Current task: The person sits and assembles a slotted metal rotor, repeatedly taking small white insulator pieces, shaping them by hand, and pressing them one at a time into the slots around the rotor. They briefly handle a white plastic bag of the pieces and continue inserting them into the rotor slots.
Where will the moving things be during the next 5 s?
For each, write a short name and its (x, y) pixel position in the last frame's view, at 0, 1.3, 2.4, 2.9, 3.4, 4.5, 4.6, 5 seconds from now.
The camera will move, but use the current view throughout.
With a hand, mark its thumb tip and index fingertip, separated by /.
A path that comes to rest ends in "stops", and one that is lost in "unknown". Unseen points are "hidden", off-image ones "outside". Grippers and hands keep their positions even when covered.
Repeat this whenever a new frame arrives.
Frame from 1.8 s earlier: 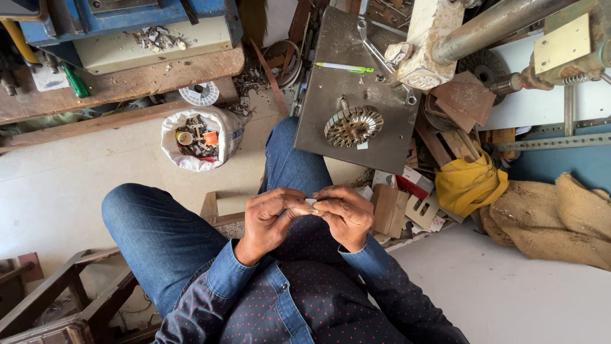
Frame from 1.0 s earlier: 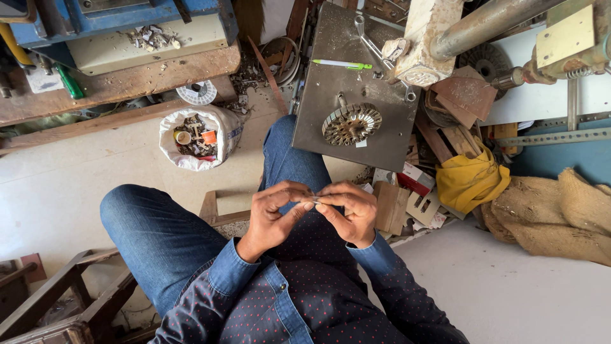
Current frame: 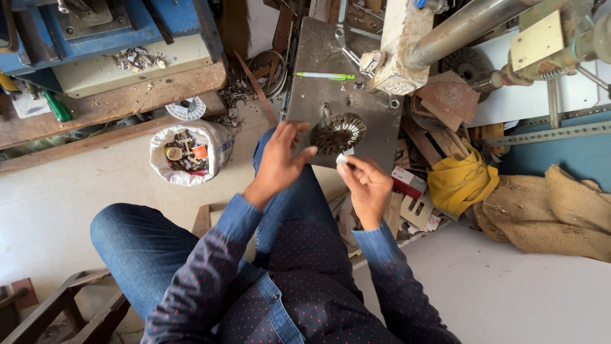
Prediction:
slotted metal rotor with shaft: (338, 134) (343, 130) (340, 135) (342, 136) (343, 138) (330, 165) stops
small white insulator piece: (341, 160) (338, 134) hidden hidden hidden hidden hidden hidden
left hand: (316, 150)/(307, 126) (326, 143)/(323, 131) (324, 145)/(322, 131) (326, 142)/(324, 126) (338, 144)/(328, 130) (317, 182)/(321, 167) stops
right hand: (343, 168)/(346, 156) (336, 136)/(343, 136) (342, 142)/(360, 116) (342, 137)/(354, 120) (344, 142)/(354, 125) (338, 179)/(348, 170) (338, 178)/(347, 168) (335, 182)/(347, 173)

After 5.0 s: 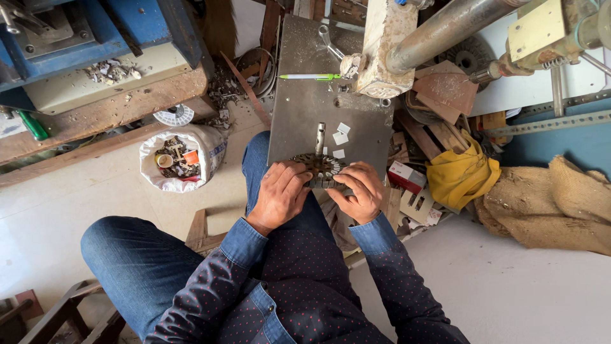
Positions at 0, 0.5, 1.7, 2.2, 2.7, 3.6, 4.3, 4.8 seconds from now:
slotted metal rotor with shaft: (318, 170) (317, 168) (318, 153) (319, 146) (317, 134) stops
small white insulator piece: (339, 154) (339, 154) (339, 154) (339, 154) (339, 154) (337, 154) (326, 179) (291, 206)
left hand: (309, 189)/(309, 175) (308, 188)/(308, 173) (314, 161)/(307, 146) (314, 153)/(313, 134) (314, 132)/(308, 109) (313, 139)/(301, 107) (299, 191)/(293, 177) (284, 205)/(282, 203)
right hand: (327, 186)/(338, 177) (327, 184)/(337, 176) (328, 158)/(338, 143) (327, 150)/(337, 132) (345, 142)/(350, 135) (337, 155)/(343, 150) (329, 181)/(331, 176) (296, 209)/(297, 200)

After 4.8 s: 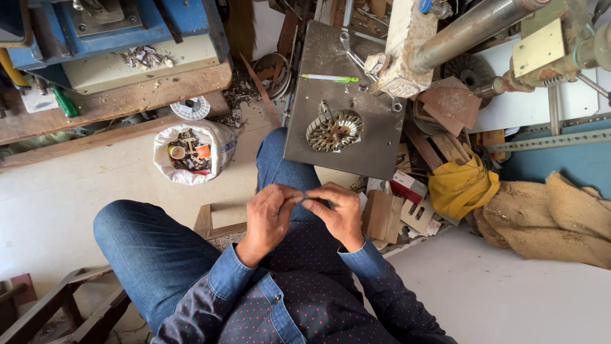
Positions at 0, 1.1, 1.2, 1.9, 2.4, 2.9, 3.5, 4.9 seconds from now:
small white insulator piece: (305, 197) (302, 205) (303, 207) (303, 209) (305, 209) (306, 201) (315, 189) (335, 132)
left hand: (297, 197)/(295, 195) (297, 212)/(296, 211) (297, 215)/(297, 213) (300, 215)/(298, 213) (300, 213)/(299, 211) (300, 207)/(301, 203) (309, 199)/(313, 188) (319, 142)/(319, 125)
right hand: (306, 203)/(308, 194) (304, 216)/(310, 208) (305, 216)/(309, 208) (305, 217)/(309, 208) (308, 215)/(311, 209) (309, 208)/(306, 194) (319, 197)/(318, 185) (335, 135)/(341, 132)

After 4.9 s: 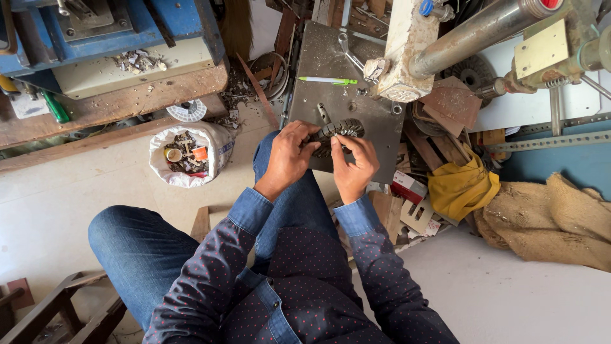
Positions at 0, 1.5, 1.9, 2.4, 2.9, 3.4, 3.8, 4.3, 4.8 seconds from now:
slotted metal rotor with shaft: (334, 135) (340, 146) (339, 152) (339, 169) (338, 165) (342, 144) (340, 134) stops
left hand: (318, 145)/(317, 128) (335, 154)/(326, 139) (333, 161)/(323, 147) (327, 191)/(325, 173) (325, 184)/(325, 167) (334, 150)/(323, 135) (335, 137)/(322, 121) (334, 139)/(319, 120) (320, 143)/(305, 127)
right hand: (333, 138)/(340, 135) (345, 153)/(357, 137) (345, 158)/(357, 146) (346, 190)/(353, 179) (344, 182)/(353, 170) (368, 140)/(358, 125) (367, 139)/(361, 126) (363, 139)/(364, 125) (363, 139)/(368, 123)

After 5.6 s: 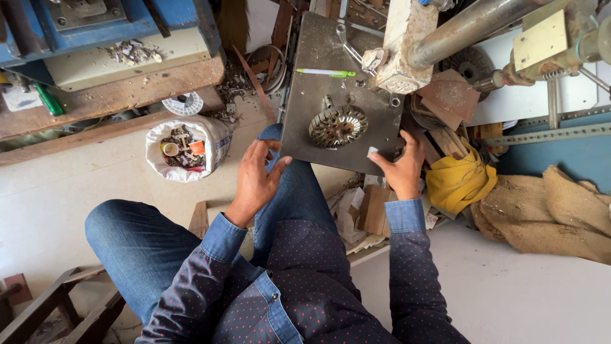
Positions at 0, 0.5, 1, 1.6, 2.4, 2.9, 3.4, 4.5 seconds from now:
small white insulator piece: (372, 152) (354, 169) (304, 187) (303, 196) (301, 200) (302, 201) (302, 196) (341, 140)
left hand: (288, 159)/(277, 147) (309, 188)/(304, 177) (298, 198)/(299, 193) (294, 203)/(296, 203) (295, 205)/(293, 204) (298, 208)/(295, 202) (297, 201)/(295, 199) (319, 133)/(315, 107)
right hand: (373, 153)/(403, 129) (359, 171)/(360, 169) (309, 196)/(310, 190) (304, 206)/(309, 199) (302, 208)/(307, 199) (305, 206)/(310, 200) (305, 206)/(304, 188) (341, 145)/(347, 136)

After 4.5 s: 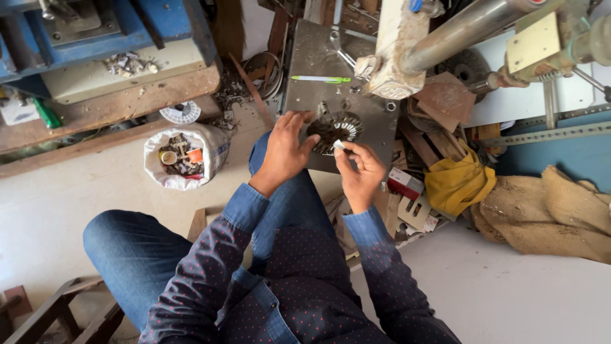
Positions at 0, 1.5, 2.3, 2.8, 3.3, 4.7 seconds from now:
slotted metal rotor with shaft: (334, 132) (340, 134) (327, 147) (312, 153) (314, 156) (310, 180)
left hand: (316, 139)/(312, 114) (324, 141)/(325, 126) (312, 148)/(315, 137) (295, 146)/(299, 134) (308, 159)/(305, 137) (301, 200)/(299, 182)
right hand: (338, 150)/(344, 141) (338, 135)/(345, 137) (327, 149)/(334, 147) (318, 156)/(334, 132) (319, 156)/(329, 136) (316, 197)/(325, 187)

